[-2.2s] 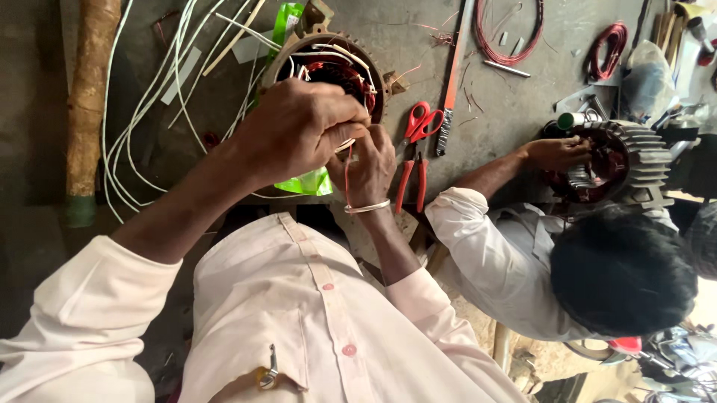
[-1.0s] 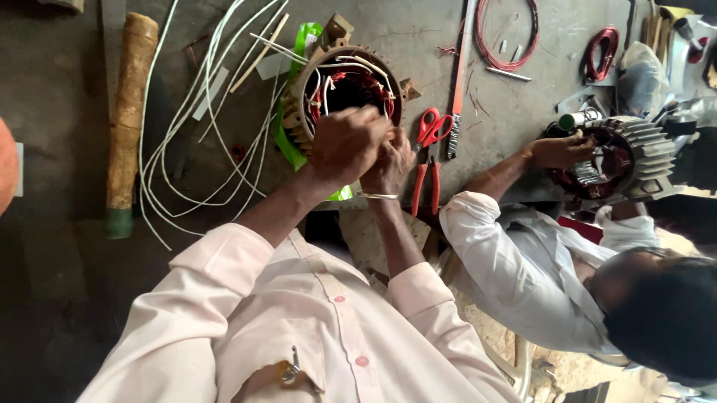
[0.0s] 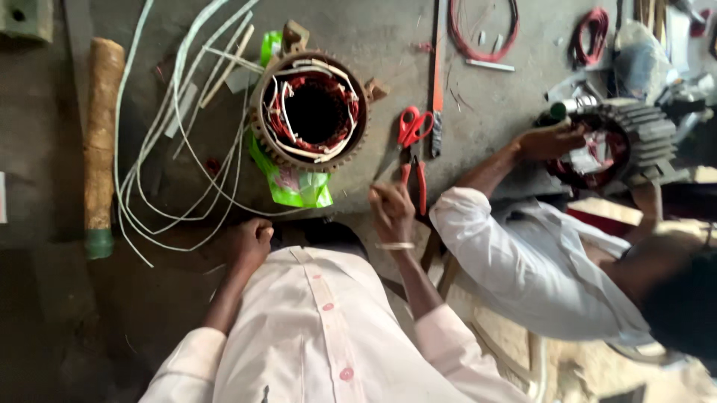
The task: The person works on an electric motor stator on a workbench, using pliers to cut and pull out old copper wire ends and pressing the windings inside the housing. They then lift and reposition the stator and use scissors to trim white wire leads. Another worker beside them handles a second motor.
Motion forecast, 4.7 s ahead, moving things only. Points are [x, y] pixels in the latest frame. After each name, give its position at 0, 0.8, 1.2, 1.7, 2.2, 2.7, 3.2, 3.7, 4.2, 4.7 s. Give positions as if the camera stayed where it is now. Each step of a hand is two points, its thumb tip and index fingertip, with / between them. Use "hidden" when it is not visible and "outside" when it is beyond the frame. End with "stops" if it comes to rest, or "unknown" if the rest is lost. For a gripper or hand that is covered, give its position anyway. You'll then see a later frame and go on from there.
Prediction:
red-handled pliers: [416, 177] [400, 163] [403, 169] [344, 212] [322, 187] [317, 178] [313, 172] [382, 177] [396, 165] [396, 165]
small copper wire end: hidden hidden hidden hidden [327, 121] [322, 119] [272, 163] [229, 201] [254, 219] [279, 237]
left hand: [276, 224]/[274, 217] [243, 274]/[241, 267] [282, 177]/[272, 154] [343, 115]/[343, 107] [326, 117]/[321, 112] [320, 121]/[313, 116] [292, 102]/[290, 107] [221, 201]/[224, 194] [268, 244]/[270, 243] [259, 243]/[266, 235]
right hand: [372, 194]/[375, 186] [368, 197]/[391, 165] [395, 186]/[394, 185] [355, 232]/[328, 204] [328, 213]/[293, 183] [311, 212]/[314, 202] [306, 213]/[305, 199] [363, 187]/[375, 180] [302, 260]/[284, 238] [328, 230]/[333, 217]

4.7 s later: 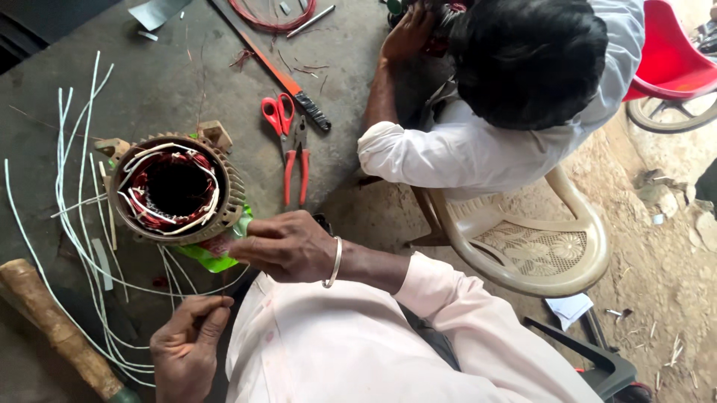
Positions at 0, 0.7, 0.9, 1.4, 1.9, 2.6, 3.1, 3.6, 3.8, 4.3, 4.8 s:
long white wire sleeve: hidden hidden hidden hidden hidden [94, 225] [94, 225] [94, 225] [94, 225] [90, 250] [77, 237]
small copper wire end: [235, 293] [222, 285] [240, 271] [228, 267] [225, 262] [269, 242] hidden hidden hidden hidden hidden
left hand: [222, 311]/[224, 301] [223, 291]/[218, 281] [233, 287]/[229, 276] [222, 278]/[219, 267] [223, 273]/[227, 263] [282, 265]/[269, 257] [171, 290]/[169, 290] [132, 275]/[136, 277] [144, 284]/[125, 293] [180, 351]/[175, 340] [175, 294]/[180, 289]
right hand: [245, 263]/[235, 252] [244, 282]/[237, 278] [238, 271]/[232, 265] [242, 280]/[237, 272] [248, 283]/[230, 265] [268, 217]/[290, 230] [325, 202]/[334, 211] [357, 196]/[362, 196] [339, 173]/[341, 168] [292, 123]/[270, 121] [302, 130]/[292, 118]

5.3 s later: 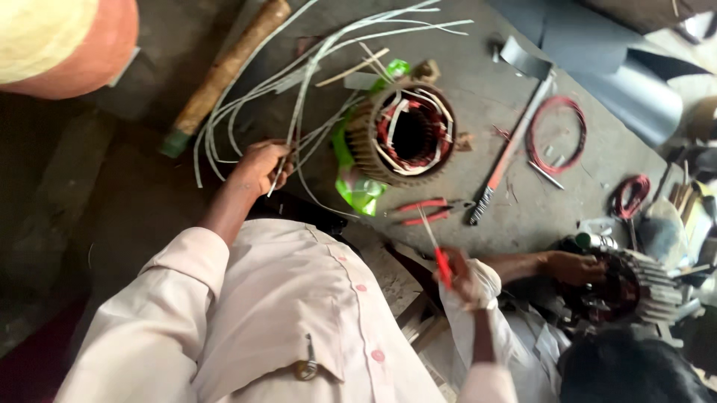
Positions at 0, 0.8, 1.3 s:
red-handled scissors: [439, 255] [298, 189] [313, 164]
long white wire sleeve: [317, 54] [335, 44] [332, 51]
left hand: [290, 145]/[295, 144] [296, 158]/[288, 151] [283, 158]/[285, 156]
right hand: [440, 266]/[441, 247] [315, 207]/[312, 189] [319, 186]/[327, 164]

